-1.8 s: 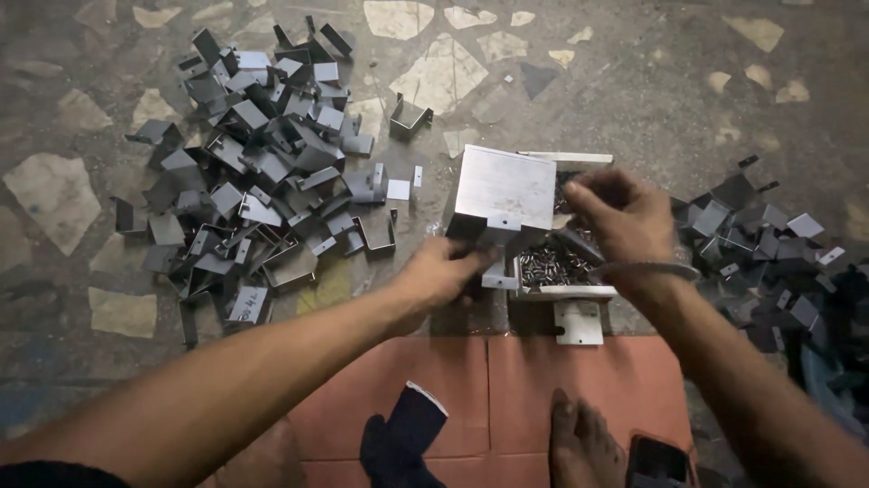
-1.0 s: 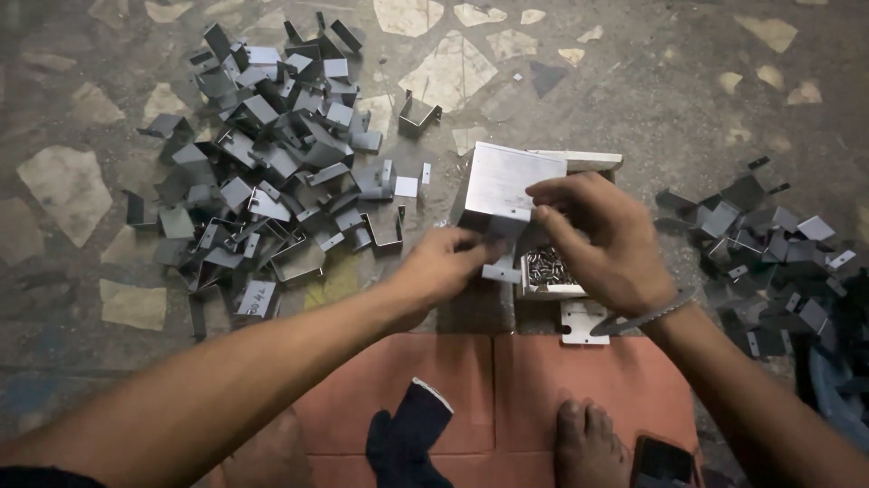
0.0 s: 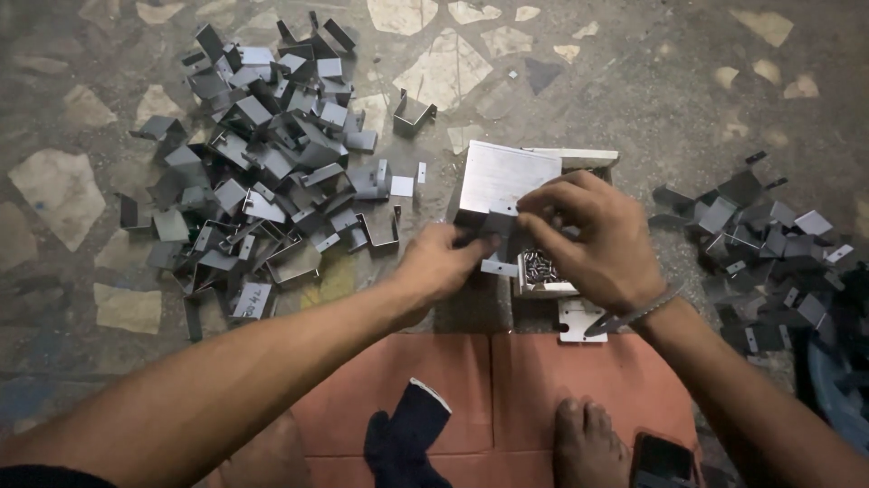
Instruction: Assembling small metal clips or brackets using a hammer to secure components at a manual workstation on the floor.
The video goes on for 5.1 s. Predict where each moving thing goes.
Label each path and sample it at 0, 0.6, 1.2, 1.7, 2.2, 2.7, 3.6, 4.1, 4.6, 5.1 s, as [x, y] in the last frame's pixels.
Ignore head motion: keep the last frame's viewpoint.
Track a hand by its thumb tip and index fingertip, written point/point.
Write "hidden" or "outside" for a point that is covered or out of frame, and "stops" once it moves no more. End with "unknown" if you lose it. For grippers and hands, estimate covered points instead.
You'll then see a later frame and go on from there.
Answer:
hammer with dark handle: hidden [614, 223] [623, 193] [606, 208] [584, 229] [612, 254] stops
grey U-shaped metal bracket: [500, 241] [502, 246] [504, 244] [502, 244] [477, 257] [442, 209] [379, 123] stops
small metal rivet: hidden hidden hidden hidden hidden hidden [562, 184] [506, 213] [518, 214] [518, 214]
left hand: [497, 241]/[492, 254] [495, 236]/[479, 255] [494, 238]/[479, 250] [495, 239]/[480, 250] [468, 255]/[468, 262] [401, 248]/[411, 254] [487, 297]/[483, 320] [484, 297]/[481, 318] [482, 299]/[476, 318] [479, 299]/[470, 317]
right hand: [533, 214]/[533, 205] [602, 256]/[619, 257] [578, 364]/[586, 347] [575, 374]/[590, 365] [598, 242]/[617, 244] [550, 266]/[549, 259] [570, 195]/[573, 187] [518, 218]/[512, 210] [614, 179]/[617, 166] [674, 362]/[698, 342]

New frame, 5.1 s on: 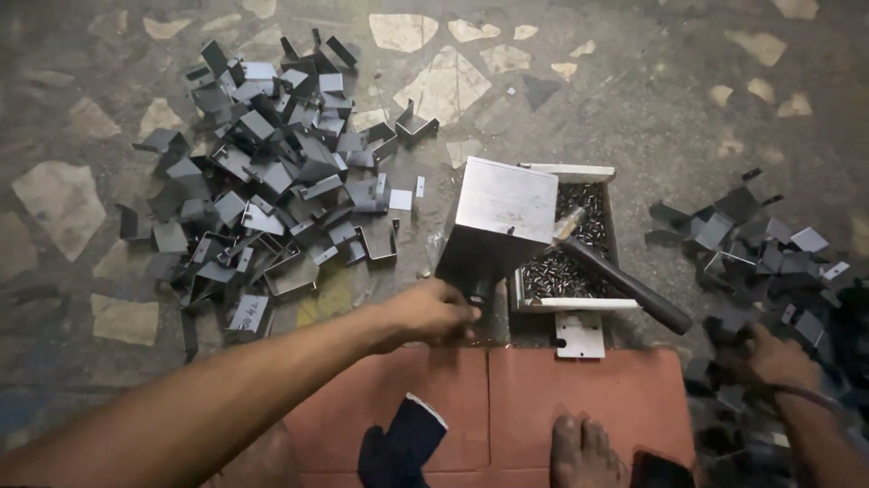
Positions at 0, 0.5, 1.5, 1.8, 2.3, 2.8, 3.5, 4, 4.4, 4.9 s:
grey U-shaped metal bracket: hidden hidden [784, 251] [665, 258] [504, 260] [515, 253] stops
left hand: [478, 311]/[469, 328] [519, 323]/[511, 341] [527, 317]/[514, 333] [525, 268]/[529, 310] [514, 273]/[519, 265] [513, 269]/[499, 255] [513, 257]/[505, 257] stops
right hand: [674, 376]/[699, 357] [564, 456]/[572, 421] [583, 435]/[594, 400] [702, 217]/[672, 224] [539, 253]/[541, 218] [532, 250]/[537, 230] [534, 239]/[540, 228] stops

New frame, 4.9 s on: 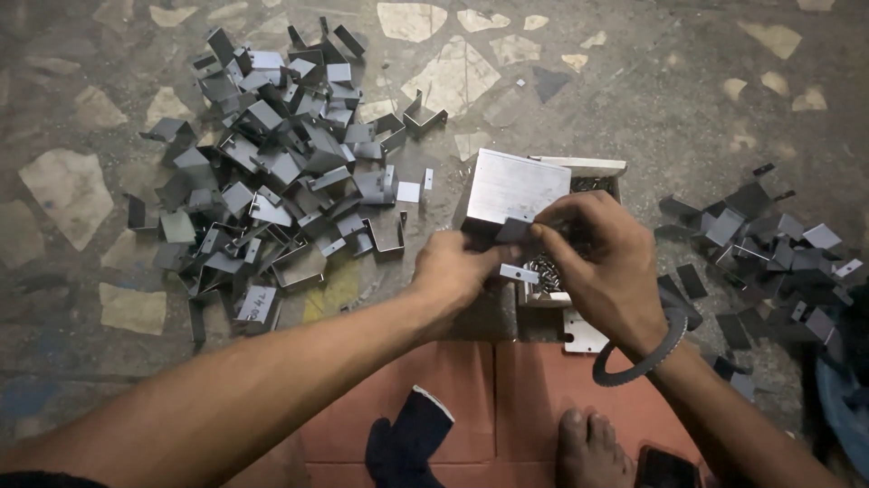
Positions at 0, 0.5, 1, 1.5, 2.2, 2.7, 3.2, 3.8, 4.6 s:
hammer with dark handle: [678, 304] [678, 304] [598, 252] [765, 132] [702, 203] [638, 273] [604, 267] [617, 272] [617, 272]
grey U-shaped metal bracket: [513, 245] [515, 251] [507, 252] [513, 251] [514, 253] [513, 252] [492, 296] [507, 289] [497, 254]
left hand: [516, 253]/[506, 250] [510, 251]/[492, 260] [512, 249]/[496, 262] [516, 251]/[495, 264] [513, 252]/[490, 266] [512, 255]/[491, 267] [501, 288]/[502, 287] [483, 289]/[490, 272] [488, 248]/[487, 263]
right hand: [539, 230]/[546, 219] [560, 216]/[562, 212] [582, 266]/[597, 232] [585, 366]/[596, 354] [565, 437]/[575, 414] [613, 310]/[626, 322] [587, 278]/[605, 269] [545, 287]/[542, 276] [569, 224]/[573, 215]

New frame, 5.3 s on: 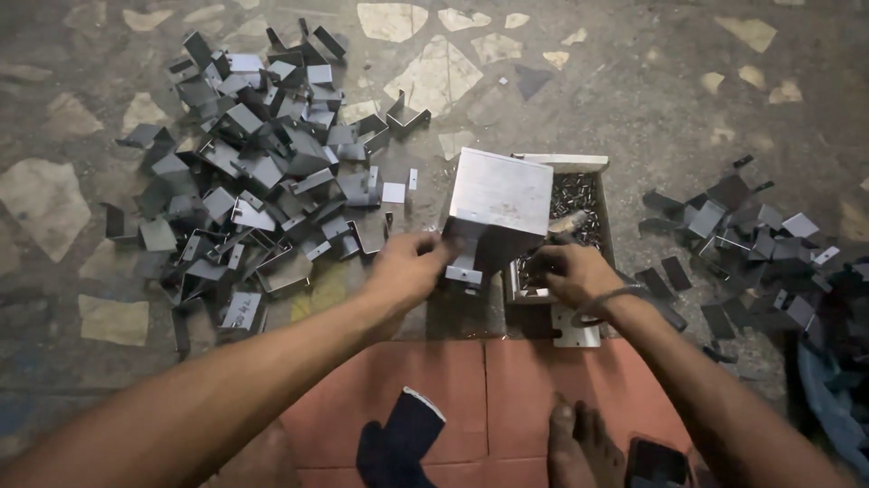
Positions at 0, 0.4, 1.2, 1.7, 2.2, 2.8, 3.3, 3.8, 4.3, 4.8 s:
hammer with dark handle: [618, 278] [618, 278] [618, 278] [618, 278] [618, 278] [811, 97] [754, 157] [697, 220] [573, 275] [611, 217]
grey U-shaped metal bracket: [466, 249] [465, 252] [496, 255] [496, 253] [493, 251] [491, 251] [493, 244] [503, 247] [490, 255] [387, 217]
left hand: [461, 243]/[461, 260] [460, 242]/[458, 259] [487, 254]/[484, 270] [485, 250]/[482, 256] [487, 247]/[482, 251] [481, 246]/[467, 251] [482, 248]/[469, 253] [481, 252]/[468, 257] [480, 246]/[468, 254] [383, 235]/[392, 238]
right hand: [547, 274]/[537, 256] [571, 196]/[576, 193] [530, 233]/[522, 218] [523, 233]/[519, 217] [569, 208]/[588, 200] [563, 424]/[570, 402] [562, 439]/[566, 408] [582, 404]/[591, 398] [596, 318]/[607, 314] [606, 233]/[628, 237]

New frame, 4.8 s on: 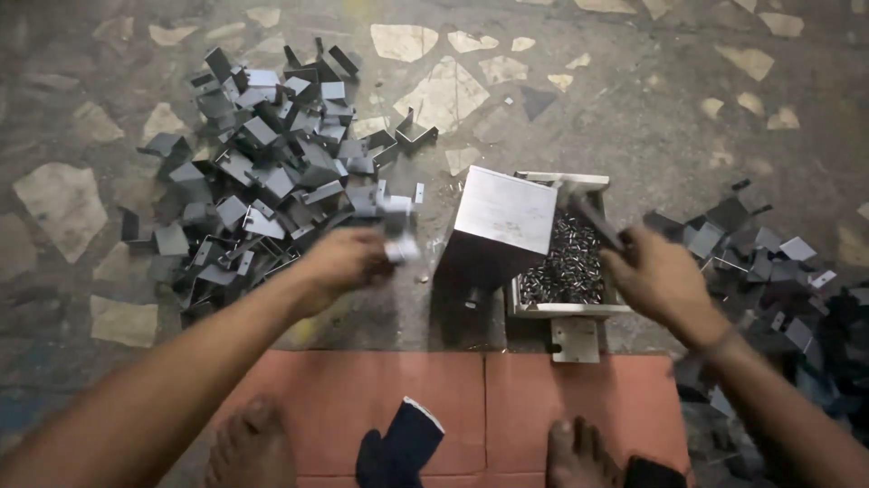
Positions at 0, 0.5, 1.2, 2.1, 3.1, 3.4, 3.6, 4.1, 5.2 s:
hammer with dark handle: [611, 237] [630, 292] stops
grey U-shaped metal bracket: hidden hidden hidden hidden hidden [718, 266] [672, 237] [501, 278] [499, 268]
small metal rivet: hidden hidden [548, 262] [494, 236] [504, 241] stops
left hand: [392, 247]/[401, 251] [462, 337]/[457, 345] [457, 362]/[446, 359] [465, 364]/[456, 357] [457, 372]/[447, 362] [475, 369]/[468, 360] [518, 343]/[512, 350] [512, 289]/[509, 279] [491, 266]/[475, 267]
right hand: [610, 252]/[631, 256] [532, 291]/[526, 282] [551, 272]/[552, 262] [505, 252]/[499, 242] [666, 346]/[678, 323] [717, 287]/[716, 277] [669, 271]/[661, 255] [540, 311]/[534, 285] [517, 253]/[524, 239]

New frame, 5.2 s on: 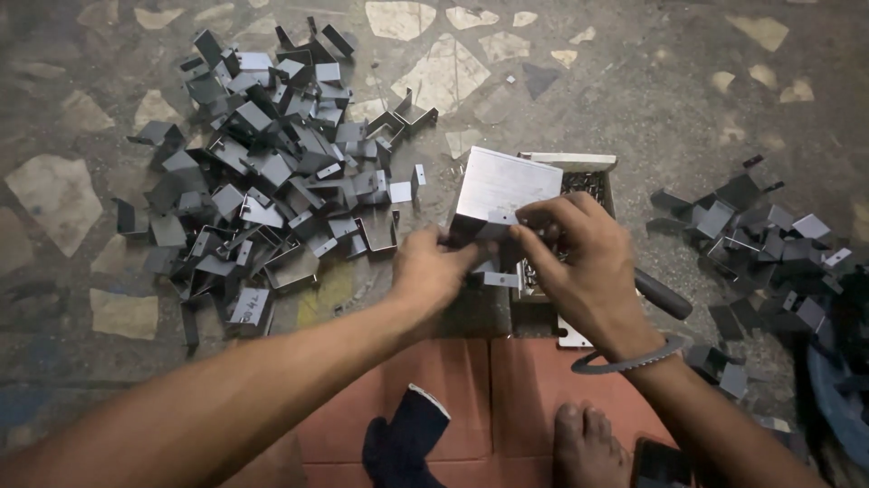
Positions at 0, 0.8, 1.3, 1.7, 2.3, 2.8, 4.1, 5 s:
hammer with dark handle: [649, 287] [606, 235] [596, 262] [730, 277] [840, 289] [628, 227] [637, 296] [637, 296]
grey U-shaped metal bracket: [498, 249] [494, 249] [497, 256] [497, 251] [493, 250] [486, 283] [495, 253] [492, 253]
left hand: [490, 248]/[473, 249] [493, 246]/[490, 253] [490, 251]/[486, 259] [493, 248]/[480, 262] [490, 247]/[476, 262] [468, 277]/[469, 270] [485, 252]/[476, 254] [483, 253]/[479, 258]
right hand: [516, 233]/[523, 219] [596, 246]/[614, 255] [598, 293]/[597, 271] [563, 435]/[572, 403] [562, 432]/[571, 401] [618, 254]/[634, 252] [530, 232]/[535, 221] [554, 268]/[549, 256]

